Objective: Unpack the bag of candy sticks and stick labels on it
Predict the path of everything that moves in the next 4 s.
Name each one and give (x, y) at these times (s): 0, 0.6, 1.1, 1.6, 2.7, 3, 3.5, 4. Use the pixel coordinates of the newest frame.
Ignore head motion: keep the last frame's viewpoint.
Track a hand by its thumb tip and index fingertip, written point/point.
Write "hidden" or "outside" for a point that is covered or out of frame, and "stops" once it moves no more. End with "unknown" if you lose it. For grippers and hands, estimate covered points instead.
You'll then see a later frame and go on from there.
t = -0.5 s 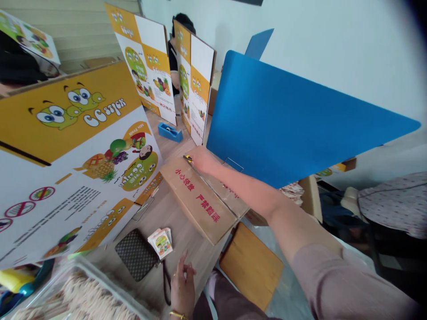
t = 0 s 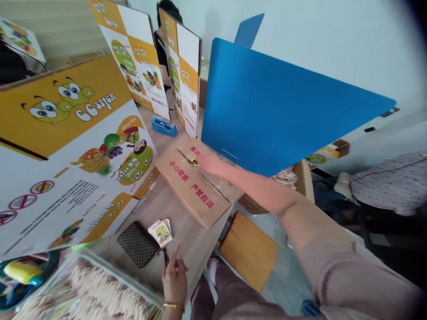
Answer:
yellow and black utility knife: (193, 163) (239, 202) (255, 212) (260, 211) (271, 209) (249, 178) (242, 196) (217, 144)
left hand: (181, 257)/(179, 247) (185, 242)/(186, 239) (215, 198)/(221, 194) (185, 204)/(191, 195) (174, 229)/(173, 224) (223, 263)/(227, 245) (198, 251)/(203, 235) (195, 244)/(185, 237)
right hand: (199, 164)/(198, 166) (246, 207)/(241, 205) (258, 213)/(255, 203) unknown

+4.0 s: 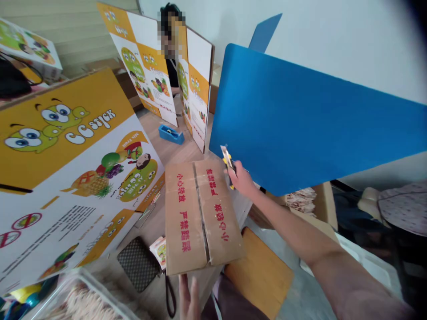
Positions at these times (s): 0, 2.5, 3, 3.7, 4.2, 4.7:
brown cardboard box with red print: (201, 214) (185, 208) (183, 209) (180, 211) (184, 209) (203, 204)
yellow and black utility knife: (228, 163) (237, 171) (246, 189) (241, 176) (268, 207) (237, 208)
left hand: (200, 282)/(189, 267) (143, 230)/(134, 225) unknown
right hand: (229, 170)/(231, 170) (239, 171)/(237, 174) (249, 190)/(248, 192) (246, 178)/(246, 182) (271, 207)/(271, 212) (231, 204)/(234, 209)

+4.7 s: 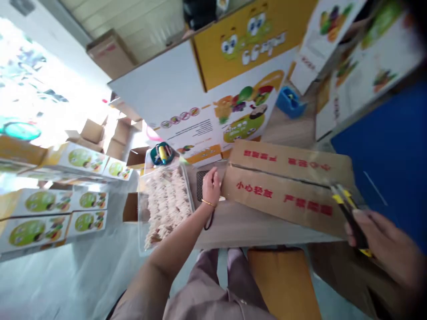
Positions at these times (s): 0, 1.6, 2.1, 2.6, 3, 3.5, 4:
brown cardboard box with red print: (287, 184) (283, 184) (283, 184) (283, 184) (283, 184) (269, 179) (267, 175)
yellow and black utility knife: (350, 216) (152, 187) hidden hidden hidden hidden hidden
right hand: (346, 206)/(341, 214) (150, 185)/(153, 189) (169, 183)/(175, 178) (190, 199)/(192, 202) (209, 189)/(209, 200) (371, 195)/(373, 195) (362, 199)/(356, 202)

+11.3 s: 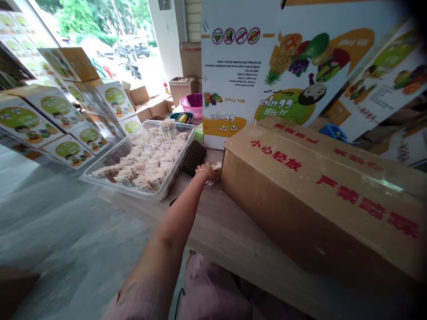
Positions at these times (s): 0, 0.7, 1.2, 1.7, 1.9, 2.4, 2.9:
stack of colorful labels: (215, 172) (209, 179) (222, 211) (216, 208) (216, 208) (220, 215) (346, 306)
left hand: (217, 174)/(211, 168) (209, 183)/(205, 174) (219, 219)/(213, 198) (216, 217)/(212, 198) (216, 215)/(214, 205) (221, 225)/(218, 216) (238, 232)/(233, 222)

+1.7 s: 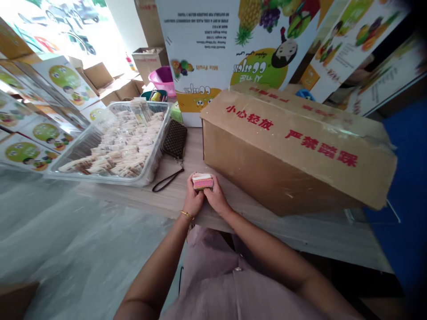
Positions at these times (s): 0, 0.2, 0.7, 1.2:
stack of colorful labels: (202, 182) (202, 182) (206, 187) (309, 232)
left hand: (204, 190)/(197, 173) (203, 188)/(200, 179) (208, 195)/(205, 189) (224, 198)/(220, 192)
right hand: (205, 189)/(205, 176) (205, 189)/(204, 181) (209, 198)/(211, 191) (314, 244)/(303, 231)

